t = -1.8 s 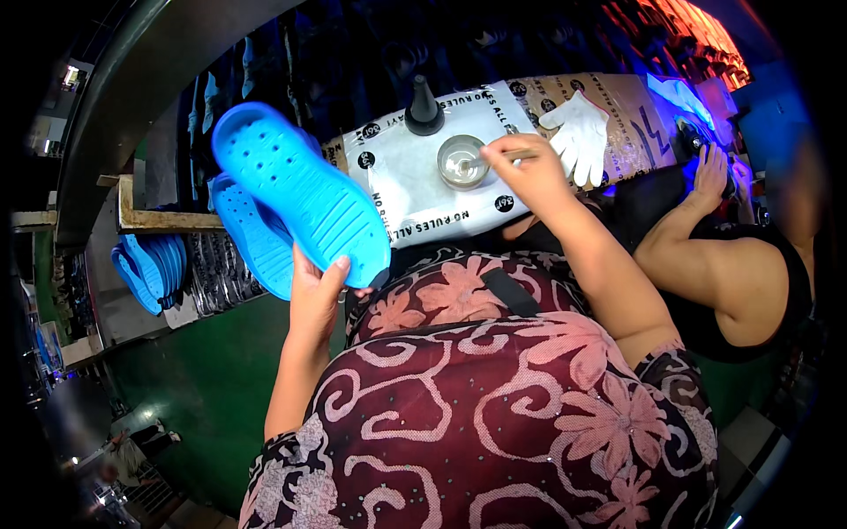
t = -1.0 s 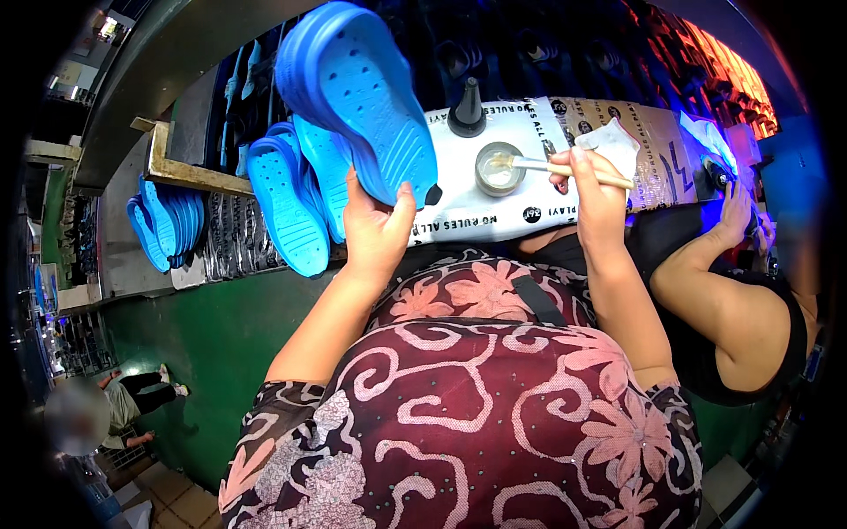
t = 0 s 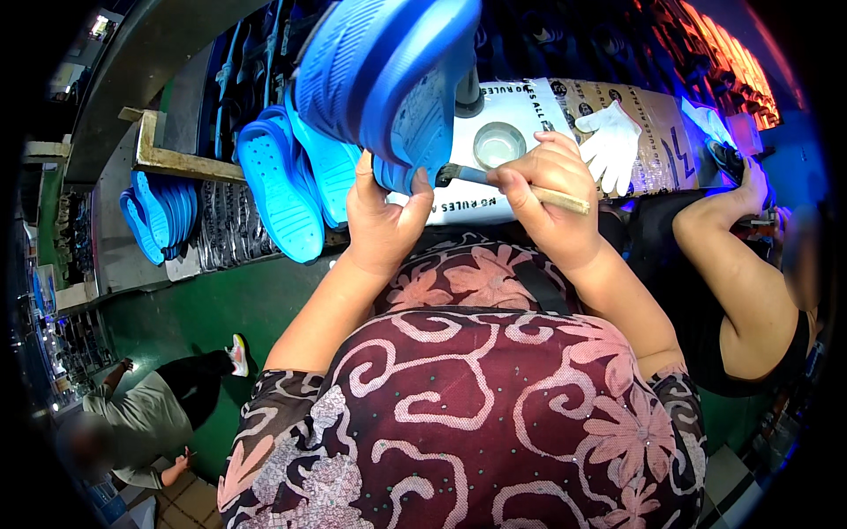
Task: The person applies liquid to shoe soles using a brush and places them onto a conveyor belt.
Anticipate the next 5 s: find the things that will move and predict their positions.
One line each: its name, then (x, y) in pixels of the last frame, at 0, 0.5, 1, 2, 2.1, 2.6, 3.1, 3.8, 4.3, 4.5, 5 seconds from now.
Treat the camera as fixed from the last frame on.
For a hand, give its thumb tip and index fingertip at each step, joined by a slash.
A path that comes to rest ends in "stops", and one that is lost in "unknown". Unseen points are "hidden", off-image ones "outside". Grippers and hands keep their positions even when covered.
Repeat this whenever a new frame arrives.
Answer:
wooden-handled brush: (513, 186) (517, 188) (519, 197) (620, 200) (625, 207) (602, 200) (555, 192) (530, 171) (483, 186) (495, 184) (482, 202)
blue shoe sole: (390, 82) (386, 90) (417, 107) (690, 7) hidden hidden hidden hidden hidden hidden hidden
blue shoe sole: (279, 193) (279, 193) (279, 193) (279, 193) (279, 193) (279, 193) (279, 193) (283, 138) (327, 100) (333, 106) (342, 110)
left hand: (424, 178)/(381, 133) (420, 180)/(379, 139) (423, 183)/(393, 146) unknown
right hand: (503, 176)/(506, 183) (506, 183)/(507, 188) (509, 182)/(509, 193) (630, 182)/(614, 190) (633, 191)/(616, 201) (609, 184)/(590, 192) (554, 175)/(538, 186) (541, 139)/(520, 162) (464, 172)/(473, 183) (475, 167)/(485, 182) (462, 191)/(471, 199)

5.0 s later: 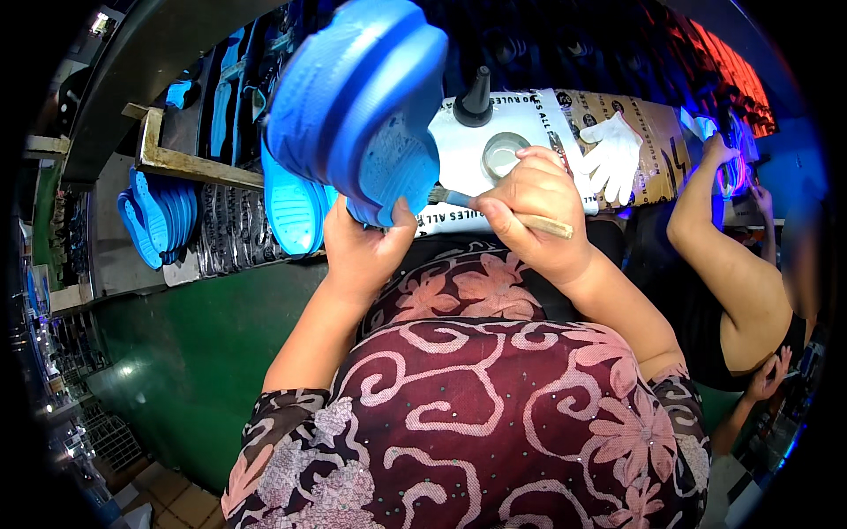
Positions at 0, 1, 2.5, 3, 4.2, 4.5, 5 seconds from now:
wooden-handled brush: (503, 213) (541, 220) (556, 196) (549, 199) (555, 213) (543, 207) (548, 208)
blue shoe sole: (364, 116) (398, 112) hidden hidden hidden hidden hidden
blue shoe sole: (292, 196) (292, 196) (292, 196) (295, 167) (368, 88) (400, 85) (402, 96)
left hand: (404, 204)/(389, 182) (415, 188)/(402, 147) (307, 204)/(286, 176) (329, 201)/(313, 190) (424, 188)/(405, 159) (440, 193)/(422, 157) (438, 198)/(420, 156)
right hand: (485, 202)/(491, 210) (521, 205)/(532, 215) (554, 177)/(560, 204) (548, 183)/(537, 196) (549, 192)/(540, 207) (533, 191)/(531, 202) (528, 193)/(535, 205)

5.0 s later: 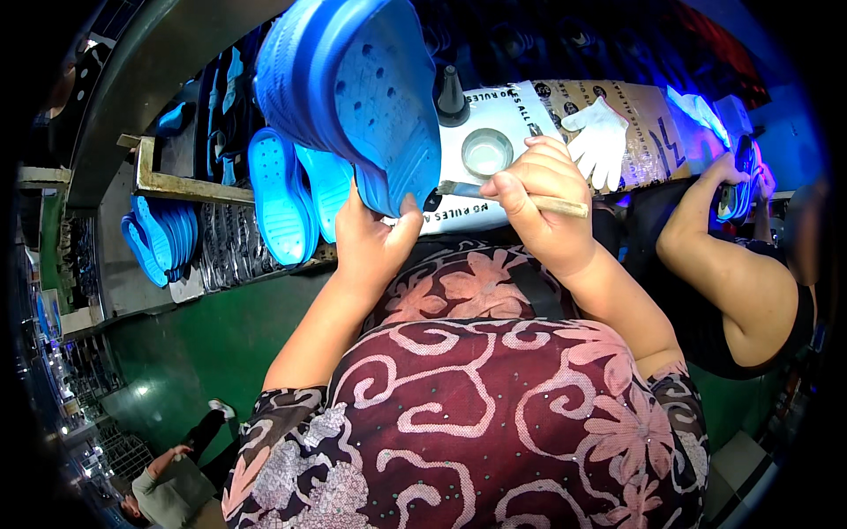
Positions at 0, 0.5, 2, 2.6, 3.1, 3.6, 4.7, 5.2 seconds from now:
wooden-handled brush: (513, 198) (499, 219) (613, 210) (603, 212) (554, 184) (575, 194) (523, 141) (568, 179)
blue shoe sole: (360, 106) (342, 111) (706, 25) hidden hidden hidden hidden hidden
blue shoe sole: (283, 197) (283, 197) (283, 197) (283, 197) (283, 197) (283, 197) (271, 245) (276, 224)
left hand: (410, 200)/(389, 161) (411, 197)/(388, 166) (700, 19)/(671, 17) (345, 132)/(334, 105) (288, 201)/(269, 189) (273, 232)/(277, 226) (274, 268)/(278, 238) (332, 255)/(320, 229)
right hand: (490, 185)/(502, 196) (477, 207)/(487, 213) (624, 190)/(601, 202) (607, 190)/(586, 203) (564, 164)/(542, 183) (587, 173)/(567, 188) (546, 105)/(528, 127) (598, 151)/(570, 163)

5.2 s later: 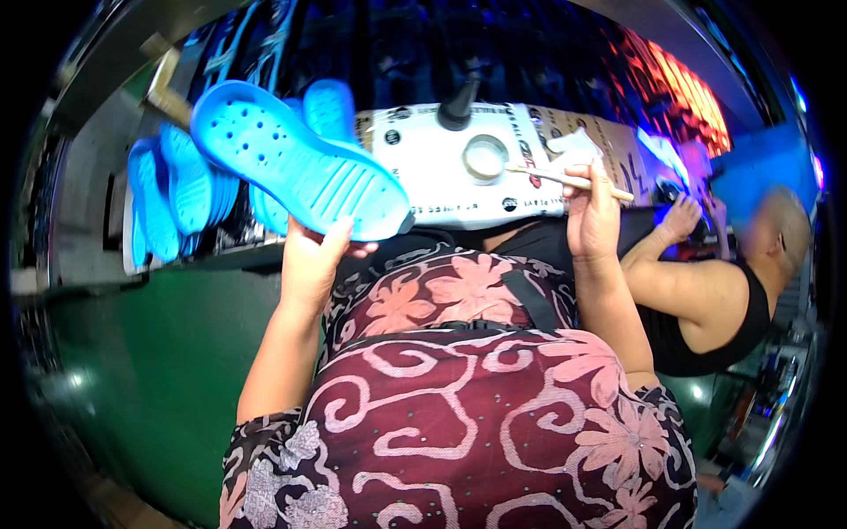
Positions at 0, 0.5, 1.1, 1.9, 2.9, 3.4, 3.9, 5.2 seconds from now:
wooden-handled brush: (569, 181) (560, 192) (547, 189) (535, 199) (547, 193) (590, 198) (604, 217) (554, 179)
blue shoe sole: (302, 165) (419, 81) (424, 86) (420, 87) (408, 93) (395, 30) hidden hidden
left hand: (347, 214)/(332, 189) (434, 165)/(417, 132) (436, 165)/(419, 128) (437, 176)/(422, 135) (430, 175)/(415, 137) (430, 139)/(412, 102) unknown
right hand: (596, 161)/(572, 168) (566, 174)/(546, 183) (536, 174)/(534, 184) (525, 185)/(527, 198) (535, 180)/(531, 190) (582, 176)/(569, 189) (615, 201)/(593, 211) (572, 156)/(552, 172)

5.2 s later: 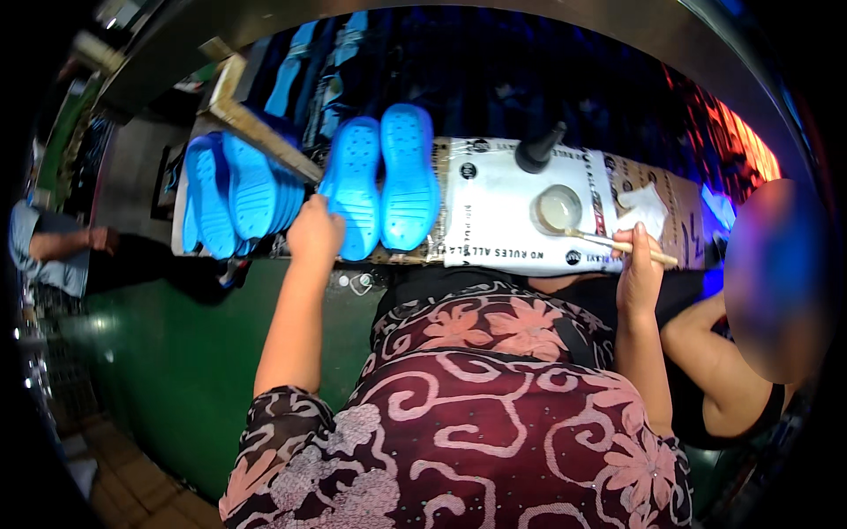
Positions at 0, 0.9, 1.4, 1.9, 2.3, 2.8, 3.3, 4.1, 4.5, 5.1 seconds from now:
wooden-handled brush: (619, 246) (626, 234) (595, 218) (620, 218) (580, 258) (574, 260) (572, 263) (593, 263) (644, 266) (652, 284)
blue shoe sole: (409, 177) (409, 177) (416, 178) (441, 163) (459, 138) (475, 145) (485, 161) (502, 180) (635, 146) hidden
left hand: (333, 216)/(319, 197) (377, 200)/(368, 190) (388, 198)/(385, 192) (459, 221)/(445, 192) (481, 225)/(463, 188) (479, 233)/(471, 200) (488, 231)/(490, 210) (487, 228)/(491, 201) (558, 243)/(529, 164) (756, 141)/(740, 133)
right hand: (640, 227)/(618, 238) (634, 216)/(617, 224) (586, 207)/(587, 216) (628, 200)/(610, 210) (577, 243)/(567, 251) (568, 242)/(564, 252) (560, 250)/(560, 255) (581, 239)/(579, 251) (641, 245)/(630, 257) (661, 270)/(644, 277)

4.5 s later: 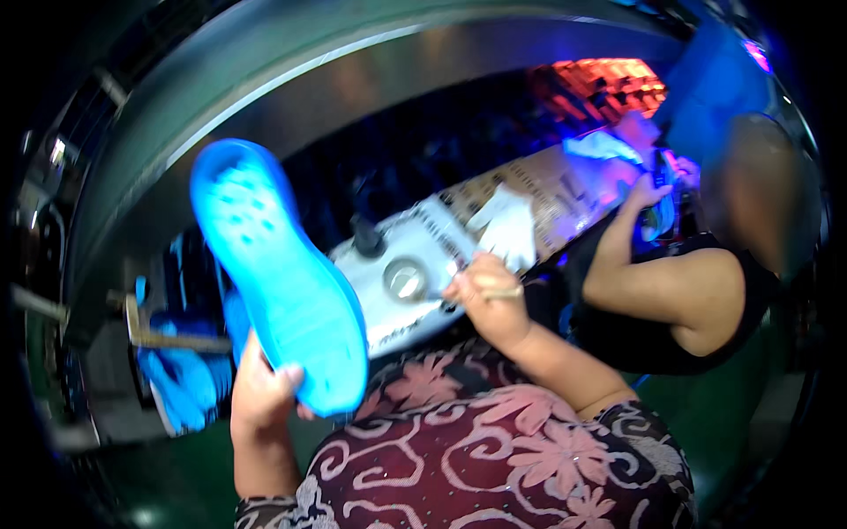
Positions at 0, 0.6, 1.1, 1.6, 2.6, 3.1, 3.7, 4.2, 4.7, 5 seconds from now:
wooden-handled brush: (474, 294) (520, 289) (471, 286) (464, 292) (391, 326) (396, 328) (391, 341) (400, 334) (493, 294) (518, 295)
blue shoe sole: (285, 278) outside hidden hidden hidden hidden hidden hidden hidden hidden
blue shoe sole: (249, 354) (249, 354) (249, 354) (249, 354) (263, 291) (258, 301) (265, 304) (281, 311) (371, 237) outside
left hand: (300, 363)/(293, 300) (471, 100)/(482, 96) (267, 380)/(250, 373) (251, 369)/(245, 367) (323, 346)/(305, 327) (324, 348)/(308, 330) (327, 344)/(314, 334) (325, 344)/(315, 331) (351, 338)/(355, 264) outside
right hand: (455, 280)/(456, 294) (520, 271)/(509, 287) (473, 263)/(465, 283) (462, 268)/(457, 287) (372, 318)/(384, 326) (377, 323)/(387, 327) (371, 333)/(383, 336) (380, 320)/(389, 331) (494, 272)/(484, 292) (524, 272)/(508, 292)

